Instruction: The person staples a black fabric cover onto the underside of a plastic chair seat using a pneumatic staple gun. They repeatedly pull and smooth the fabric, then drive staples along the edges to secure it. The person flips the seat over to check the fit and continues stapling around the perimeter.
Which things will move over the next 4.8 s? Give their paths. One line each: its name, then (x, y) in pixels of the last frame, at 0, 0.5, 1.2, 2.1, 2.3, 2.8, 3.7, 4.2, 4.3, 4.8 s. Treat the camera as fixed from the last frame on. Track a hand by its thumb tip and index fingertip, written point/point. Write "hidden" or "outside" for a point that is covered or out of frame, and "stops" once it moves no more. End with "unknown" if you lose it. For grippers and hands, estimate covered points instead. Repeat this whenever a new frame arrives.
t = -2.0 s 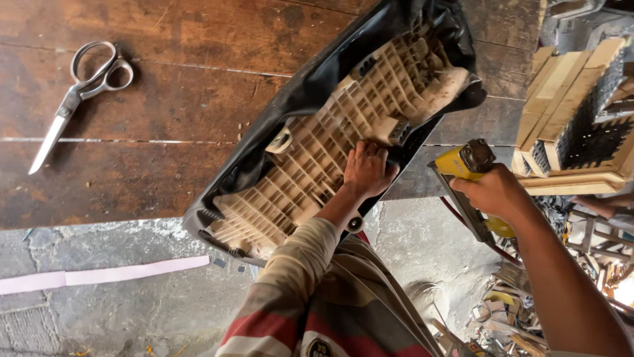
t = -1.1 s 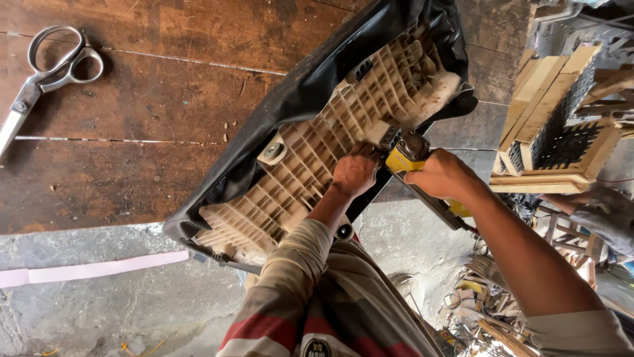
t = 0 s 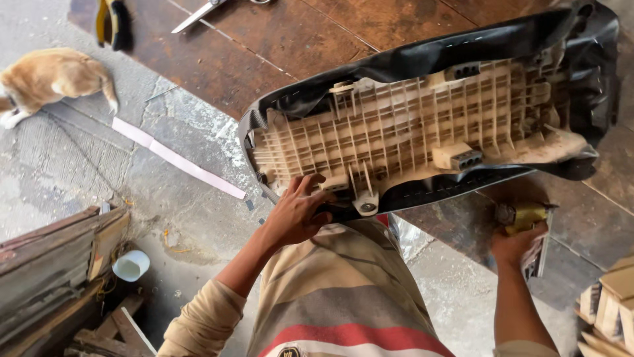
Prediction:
plastic seat with black cover: (426, 119) (421, 115) (448, 113) (435, 131) (447, 156) (446, 238) (433, 191) stops
left hand: (328, 218)/(334, 196) (341, 196)/(333, 189) (397, 72)/(386, 29) (301, 89)/(271, 87) (306, 83)/(277, 79) (393, 102)/(366, 81) (361, 72)/(345, 71) (361, 68)/(342, 75) (361, 67)/(342, 79) (358, 67)/(341, 64)
right hand: (499, 217)/(541, 212) (429, 190)/(438, 167) (424, 144)/(479, 47) (428, 175)/(486, 50) (456, 205)/(519, 110) (439, 273)/(526, 242) (385, 76)/(382, 60) (377, 78)/(364, 72) (379, 74)/(363, 68) (349, 86)/(340, 71)

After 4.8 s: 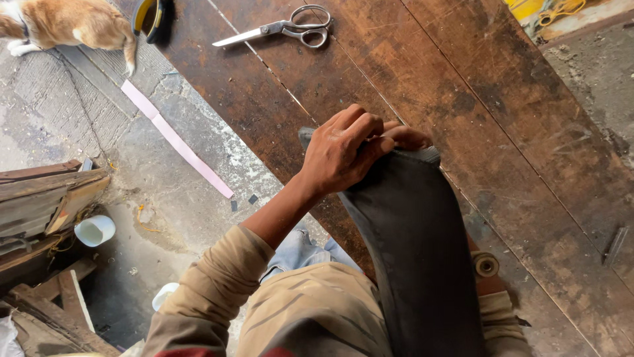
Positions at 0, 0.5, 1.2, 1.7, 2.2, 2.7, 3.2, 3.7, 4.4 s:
plastic seat with black cover: (424, 286) (426, 283) (427, 284) (426, 284) (427, 282) (434, 287) (452, 316) (448, 324) (462, 321)
left hand: (392, 144)/(377, 134) (388, 154)/(373, 141) (382, 146)/(366, 143) (391, 138)/(365, 148) (395, 152)/(358, 157) (403, 177)/(386, 154) (450, 145)/(447, 117) (460, 137)/(449, 111) (472, 125)/(438, 129)
right hand: (376, 148)/(372, 132) (405, 149)/(385, 142) (378, 161)/(375, 145) (382, 168)/(374, 154) (386, 163)/(373, 151) (475, 148)/(448, 129) (379, 200)/(452, 130) (410, 180)/(471, 137) (409, 180)/(471, 136)

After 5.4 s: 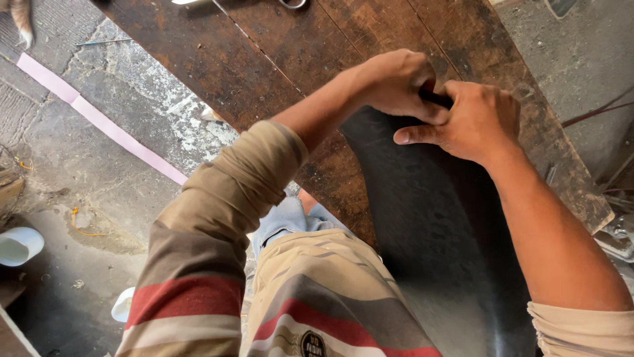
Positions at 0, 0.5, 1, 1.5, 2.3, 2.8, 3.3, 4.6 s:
plastic seat with black cover: (456, 263) (461, 261) (462, 268) (496, 137) (452, 166) (445, 182) (436, 165) (429, 168)
left hand: (441, 116)/(421, 105) (438, 114)/(410, 103) (389, 137)/(371, 122) (342, 217)/(333, 196) (346, 236)/(350, 231) (368, 247)/(385, 248) (367, 247)/(371, 247) (370, 259)/(374, 250)
right hand: (396, 145)/(439, 114) (460, 197)/(528, 110) (463, 354)/(518, 316) (597, 197)/outside (353, 234)/(348, 243) (377, 256)/(384, 256) (368, 246)/(384, 247) (430, 259)/(463, 269)

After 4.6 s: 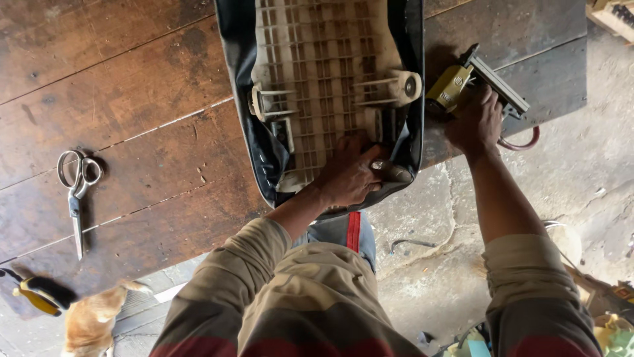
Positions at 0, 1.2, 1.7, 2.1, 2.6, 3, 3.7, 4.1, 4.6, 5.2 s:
plastic seat with black cover: (322, 74) (340, 82) (342, 81) (334, 74) (335, 73) (330, 72) (344, 72) (353, 76) (352, 73) (357, 69)
yellow pneumatic staple gun: (474, 91) (402, 229) (406, 227) (417, 253) (478, 147) (459, 87) (465, 102) (465, 102) (461, 97) (503, 138)
left hand: (381, 194)/(379, 181) (388, 177)/(398, 171) (386, 177)/(394, 176) (389, 181)/(386, 173) (424, 190)/(403, 154) (414, 179)/(394, 162) (414, 173)/(411, 167) (414, 170)/(411, 165) (421, 171)/(414, 163) (422, 169)/(417, 161)
right hand: (444, 111)/(484, 75) (400, 236)/(413, 210) (398, 235)/(411, 210) (415, 266)/(434, 244) (469, 150)/(502, 116) (428, 108)/(459, 66) (426, 164)/(417, 161) (431, 165)/(426, 166) (456, 132)/(468, 102) (485, 150)/(493, 120)

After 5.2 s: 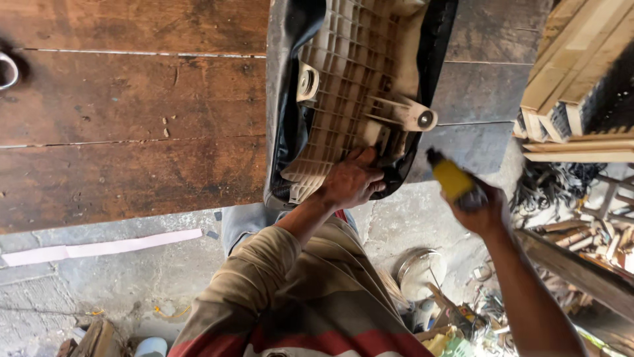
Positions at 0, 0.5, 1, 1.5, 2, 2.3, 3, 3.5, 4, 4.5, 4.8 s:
plastic seat with black cover: (357, 79) (359, 89) (359, 98) (357, 94) (353, 93) (347, 88) (348, 85) (346, 88) (348, 94) (347, 88) (349, 81)
yellow pneumatic staple gun: (459, 183) (442, 222) (426, 216) (417, 230) (398, 237) (396, 255) (388, 257) (384, 250) (383, 237) (380, 250) (411, 248)
right hand: (439, 188)/(451, 166) (445, 250)/(449, 205) (425, 238)/(435, 206) (408, 247)/(423, 218) (385, 247)/(406, 221) (382, 262)/(404, 236) (379, 261)/(402, 240) (371, 260)/(398, 238) (370, 254)/(395, 232) (364, 265)/(390, 240) (399, 259)/(422, 240)

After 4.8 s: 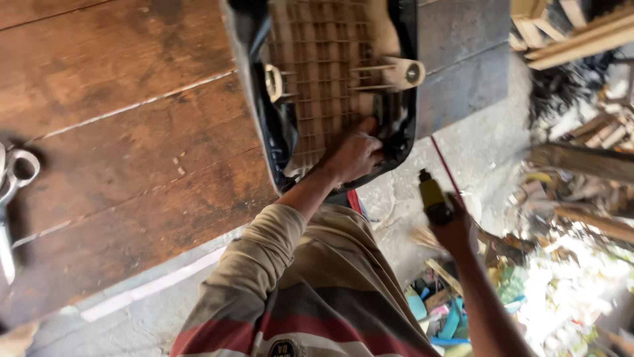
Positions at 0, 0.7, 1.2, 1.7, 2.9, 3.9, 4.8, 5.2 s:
plastic seat with black cover: (325, 60) (317, 45) (305, 63) (234, 281) (259, 283) (281, 274) stops
yellow pneumatic staple gun: (436, 199) (432, 93) stops
left hand: (385, 159)/(382, 152) (166, 29)/outside (350, 163)/(325, 106) (256, 266)/(188, 294) (286, 108)/(294, 124) (322, 145)/(329, 122) (334, 160)/(342, 136) (320, 166)/(327, 138)
right hand: (427, 214)/(445, 188) (386, 138)/(390, 120) (408, 178)/(373, 175) (399, 114)/(379, 117) (331, 121)/(349, 131) (342, 113)/(342, 111) (333, 110)/(336, 113) (330, 112)/(340, 123)

